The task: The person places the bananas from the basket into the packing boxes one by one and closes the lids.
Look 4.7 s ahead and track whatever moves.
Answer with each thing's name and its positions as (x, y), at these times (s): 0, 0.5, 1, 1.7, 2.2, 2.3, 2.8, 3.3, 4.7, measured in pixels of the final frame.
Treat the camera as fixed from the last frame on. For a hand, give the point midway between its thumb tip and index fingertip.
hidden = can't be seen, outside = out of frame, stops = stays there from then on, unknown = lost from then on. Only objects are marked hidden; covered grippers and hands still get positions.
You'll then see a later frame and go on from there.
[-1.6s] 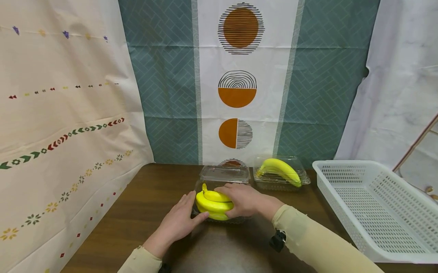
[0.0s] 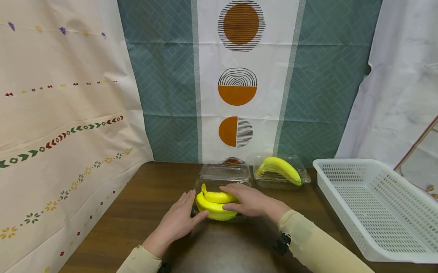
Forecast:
right hand: (219, 198) (228, 195) (238, 193) (240, 199) (240, 203) (240, 203) (242, 190) (242, 186) (240, 180)

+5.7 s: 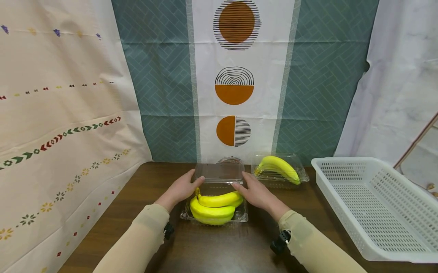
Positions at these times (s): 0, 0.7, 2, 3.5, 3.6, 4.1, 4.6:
right hand: (236, 178) (238, 172) (241, 162) (242, 169) (243, 170) (241, 175) (241, 182)

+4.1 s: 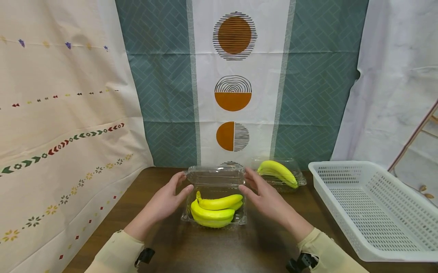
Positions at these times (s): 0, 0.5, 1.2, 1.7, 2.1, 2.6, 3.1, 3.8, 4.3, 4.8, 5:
left hand: (186, 180) (187, 187) (187, 191) (188, 195) (189, 200) (189, 202) (189, 204) (187, 203) stops
right hand: (240, 177) (240, 184) (240, 190) (239, 196) (238, 201) (237, 205) (237, 206) (238, 205) (240, 205) stops

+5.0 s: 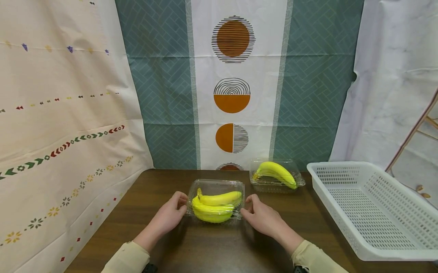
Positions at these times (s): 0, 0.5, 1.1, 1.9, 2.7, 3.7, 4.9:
left hand: (185, 204) (184, 207) (182, 213) stops
right hand: (241, 207) (243, 217) (243, 220) stops

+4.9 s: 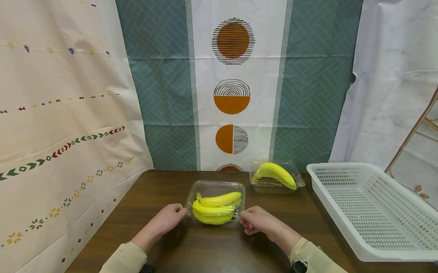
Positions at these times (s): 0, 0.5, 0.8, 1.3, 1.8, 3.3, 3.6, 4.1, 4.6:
left hand: (181, 216) (181, 216) (181, 214) (185, 205) (188, 204) (193, 214) stops
right hand: (241, 223) (243, 222) (242, 223) (243, 217) (242, 212) (231, 220) stops

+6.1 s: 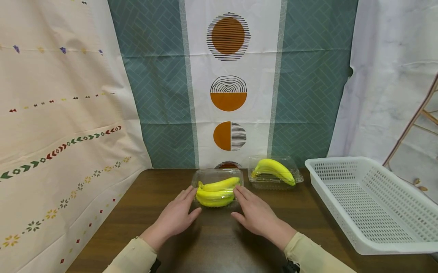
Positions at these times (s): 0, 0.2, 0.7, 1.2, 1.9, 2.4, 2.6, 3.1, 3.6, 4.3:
clear plastic clamshell box: (218, 189) (218, 187) (219, 185) (220, 183) (221, 178) (222, 176) stops
yellow banana: (220, 186) (220, 184) (220, 182) (222, 179) (223, 175) (223, 172) stops
right hand: (231, 202) (231, 201) (232, 197) (232, 194) (234, 189) (233, 187) (233, 186) stops

